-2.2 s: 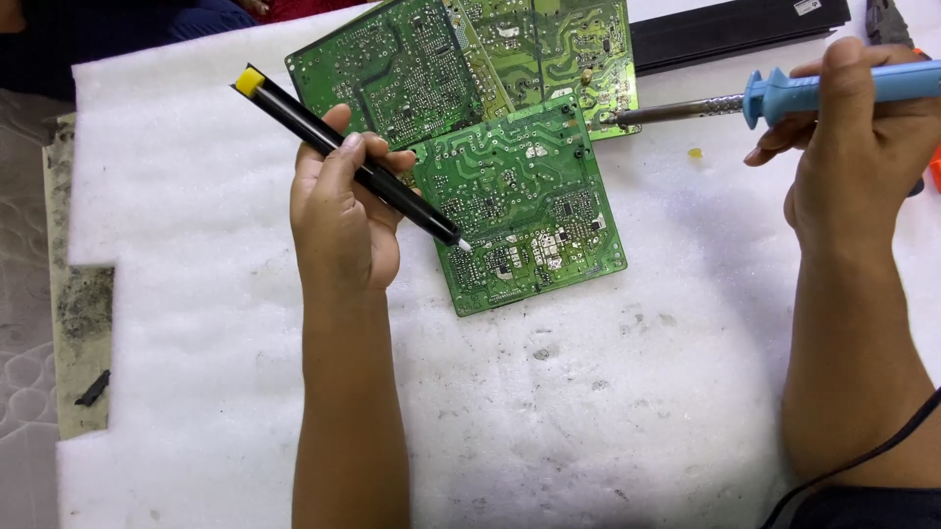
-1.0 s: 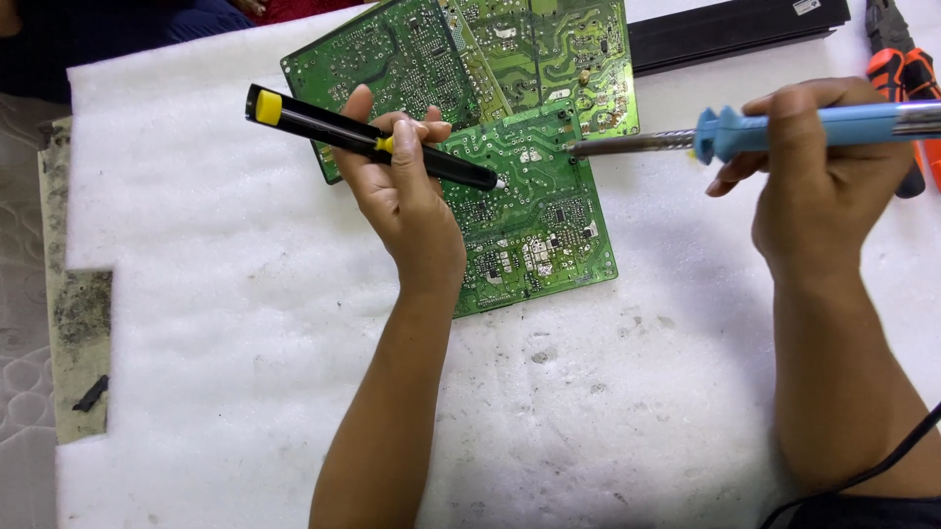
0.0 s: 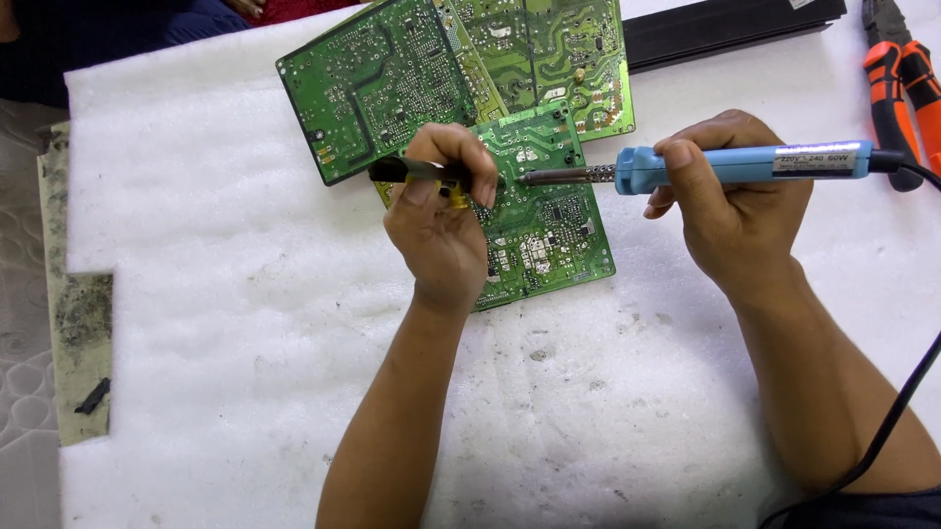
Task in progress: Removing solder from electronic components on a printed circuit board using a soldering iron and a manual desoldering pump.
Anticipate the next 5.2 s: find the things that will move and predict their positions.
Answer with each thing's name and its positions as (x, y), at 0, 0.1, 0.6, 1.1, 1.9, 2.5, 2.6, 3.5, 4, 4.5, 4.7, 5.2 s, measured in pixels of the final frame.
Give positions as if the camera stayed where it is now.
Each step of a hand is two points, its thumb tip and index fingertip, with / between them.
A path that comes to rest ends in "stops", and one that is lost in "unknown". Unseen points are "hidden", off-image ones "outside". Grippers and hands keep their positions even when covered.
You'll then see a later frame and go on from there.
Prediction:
black and yellow desoldering pump: (438, 175) (434, 174) (374, 177) (398, 179) (347, 143) (353, 157) (354, 158) (383, 170) (371, 170) (341, 157) (317, 148) (340, 172)
blue soldering iron: (698, 168) (693, 168) (693, 175) (709, 167) (745, 144) (763, 142) (758, 143) (717, 150) (765, 133) (782, 126) (730, 154) (676, 162)
square green circuit board: (506, 209) (506, 209) (506, 209) (506, 209) (506, 211) (494, 201) (483, 201) (490, 203) (496, 203) (487, 201) stops
left hand: (431, 166)/(478, 174) (430, 166)/(460, 154) (341, 173)/(376, 140) (353, 172)/(407, 136) (374, 129)/(389, 133) (367, 137)/(394, 151) (370, 136)/(393, 153) (414, 162)/(421, 157) (400, 166)/(412, 157) (376, 154)/(381, 144) (365, 145)/(359, 128) (261, 190)/(380, 174)
right hand: (671, 143)/(668, 150) (666, 146)/(667, 150) (665, 153)/(662, 157) (686, 142)/(679, 152) (744, 105)/(726, 128) (747, 101)/(746, 129) (740, 104)/(738, 132) (695, 120)/(692, 139) (759, 90)/(751, 122) (806, 81)/(795, 104) (722, 115)/(704, 141) (665, 132)/(649, 151)

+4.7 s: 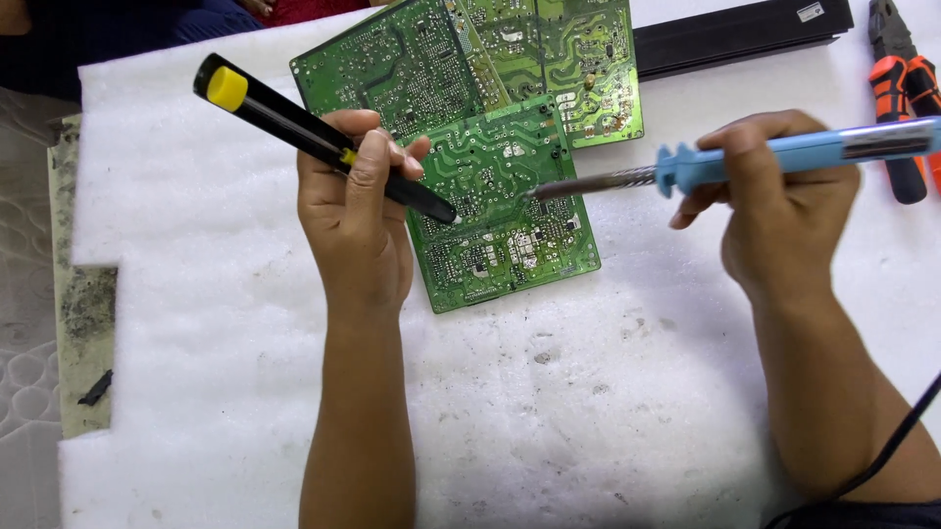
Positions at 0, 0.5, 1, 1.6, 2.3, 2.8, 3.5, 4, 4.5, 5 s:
black and yellow desoldering pump: (331, 145) (354, 169) (331, 195) (335, 181) (371, 173) (398, 123) (297, 194) (342, 189) (365, 196) (354, 145)
blue soldering iron: (738, 162) (684, 169) (664, 185) (669, 179) (678, 175) (673, 173) (650, 189) (638, 197) (667, 176) (659, 159)
left hand: (378, 144)/(373, 126) (276, 184)/(392, 173) (204, 223)/(364, 228) (313, 169)/(342, 156) (337, 151)/(396, 164) (432, 129)/(413, 89) (237, 171)/(344, 230) (323, 178)/(354, 181) (309, 179)/(391, 194) (395, 143)/(357, 87)
right hand: (732, 123)/(713, 148) (674, 139)/(657, 157) (647, 163)/(637, 171) (651, 156)/(643, 168) (659, 153)/(649, 163) (655, 151)/(645, 163) (636, 168)/(624, 181) (622, 181)/(611, 186) (652, 152)/(639, 162) (666, 124)/(632, 150)

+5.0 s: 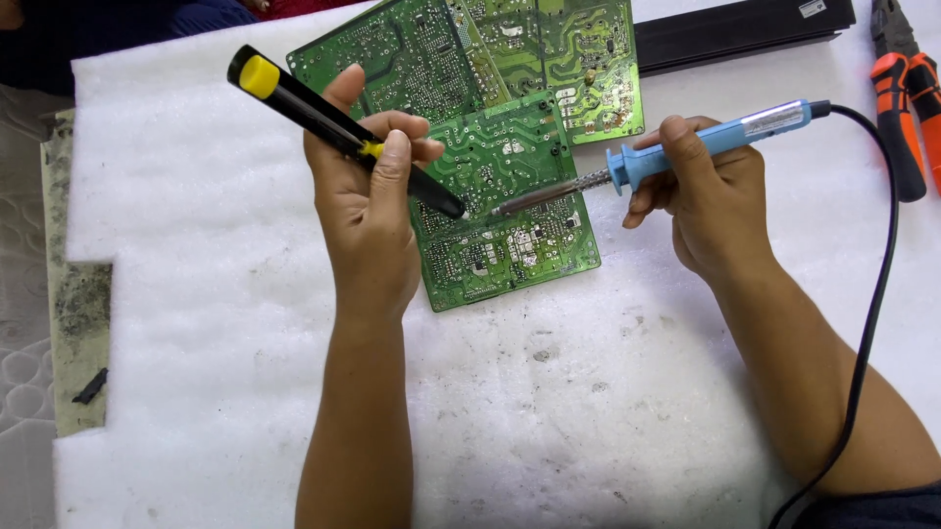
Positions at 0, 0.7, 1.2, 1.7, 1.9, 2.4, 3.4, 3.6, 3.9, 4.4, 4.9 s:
black and yellow desoldering pump: (353, 140) (306, 190) (348, 190) (386, 187) (411, 138) (319, 213) (375, 188) (387, 195) (415, 164) (378, 207) (370, 199)
blue soldering iron: (662, 156) (649, 167) (643, 175) (653, 170) (652, 172) (661, 167) (663, 168) (686, 152) (688, 153) (656, 166) (669, 156)
left hand: (395, 138)/(356, 81) (315, 177)/(318, 148) (329, 172)/(355, 152) (345, 187)/(413, 167) (447, 153)/(434, 115) (209, 234)/(377, 256) (363, 173)/(382, 171) (328, 176)/(414, 187) (461, 168)/(440, 134) (275, 230)/(428, 234) (375, 181)/(392, 158)
right hand: (669, 120)/(634, 146) (655, 135)/(627, 157) (641, 145)/(618, 167) (649, 144)/(628, 163) (644, 147)/(626, 163) (656, 139)/(632, 161) (660, 135)/(638, 161) (686, 115)/(663, 142) (692, 115)/(661, 146) (652, 136)/(628, 164) (669, 125)/(639, 151)

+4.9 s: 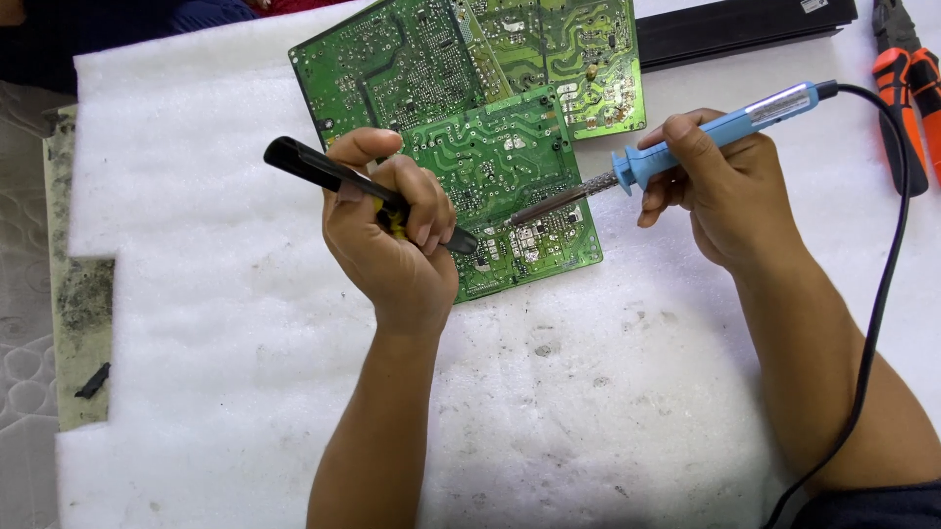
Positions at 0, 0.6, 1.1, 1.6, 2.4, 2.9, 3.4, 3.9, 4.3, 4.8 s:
black and yellow desoldering pump: (373, 194) (397, 194) (424, 181) (408, 189) (381, 190) (414, 191) (412, 153) (340, 187) (375, 183) (390, 181)
blue soldering iron: (670, 153) (666, 157) (671, 152) (652, 165) (658, 162) (662, 155) (664, 153) (664, 152) (661, 153) (668, 149)
left hand: (378, 176)/(396, 153) (388, 170)/(412, 160) (448, 180)/(441, 153) (323, 224)/(442, 218) (377, 182)/(391, 170) (382, 181)/(437, 177) (423, 151)/(457, 147) (343, 160)/(366, 163) (364, 173)/(383, 166) (333, 161)/(408, 169)
right hand: (671, 121)/(641, 148) (667, 124)/(637, 154) (676, 114)/(642, 146) (653, 130)/(620, 161) (657, 128)/(628, 158) (664, 119)/(630, 147) (667, 114)/(633, 146) (671, 113)/(634, 144) (665, 115)/(632, 146) (677, 109)/(644, 139)

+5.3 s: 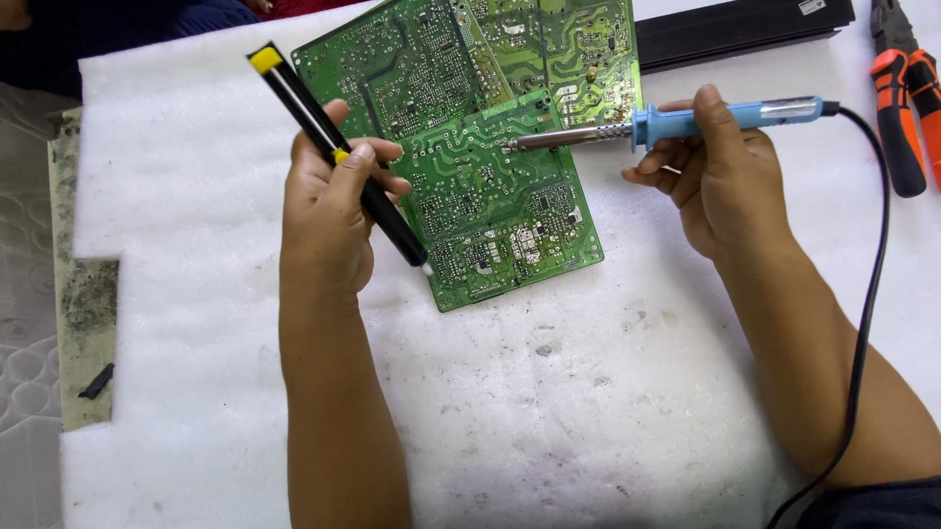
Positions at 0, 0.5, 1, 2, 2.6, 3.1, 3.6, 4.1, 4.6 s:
black and yellow desoldering pump: (341, 156) (347, 148) (349, 133) (348, 180) (341, 135) (392, 117) (424, 109) (345, 99) (282, 194)
blue soldering iron: (676, 125) (665, 134) (670, 135) (679, 131) (681, 131) (689, 135) (701, 123) (664, 147) (657, 150)
left hand: (363, 148)/(347, 109) (360, 136)/(350, 99) (379, 129)/(361, 93) (242, 201)/(393, 221) (314, 117)/(370, 112) (366, 98)/(401, 108) (417, 98)/(445, 109) (389, 106)/(333, 45) (158, 204)/(328, 228)
right hand: (707, 91)/(663, 113) (696, 97)/(648, 126) (699, 94)/(651, 124) (710, 90)/(662, 121) (706, 93)/(663, 118) (715, 93)/(661, 121) (721, 85)/(673, 111) (676, 116)/(640, 136) (674, 120)/(637, 137)

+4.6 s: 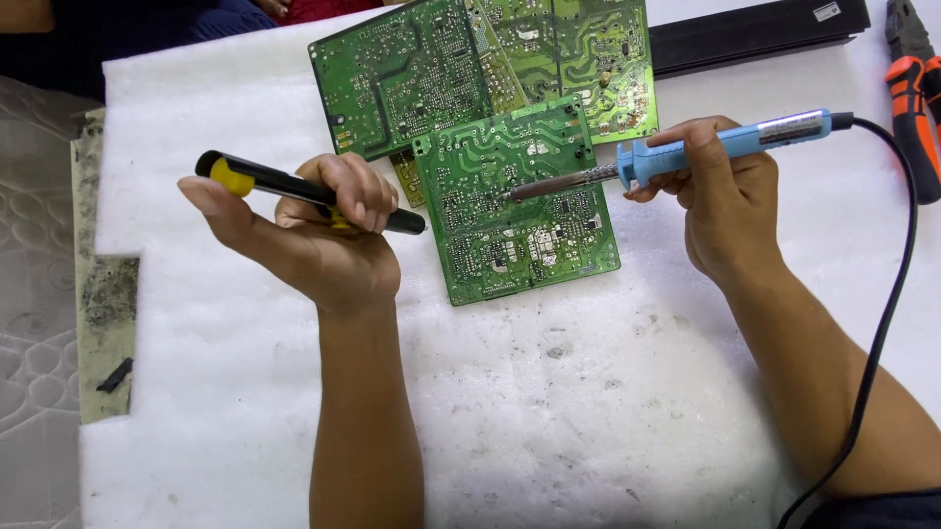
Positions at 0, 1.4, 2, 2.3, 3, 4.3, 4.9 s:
black and yellow desoldering pump: (312, 193) (465, 106) (348, 159) (338, 182) (361, 174) stops
blue soldering iron: (675, 156) (728, 129) (713, 135) (682, 133) (654, 142) (692, 148) (745, 116)
left hand: (198, 201)/(353, 227) (432, 68)/(490, 101) (388, 168)/(352, 125) (375, 190)/(347, 157) (409, 190)/(363, 143) (421, 189)/(364, 145) (431, 196)/(365, 147)
right hand: (692, 126)/(654, 142) (743, 99)/(702, 114) (735, 96)/(689, 121) (713, 101)/(666, 119) (687, 117)/(645, 127) (716, 98)/(667, 145) (784, 66)/(729, 110)

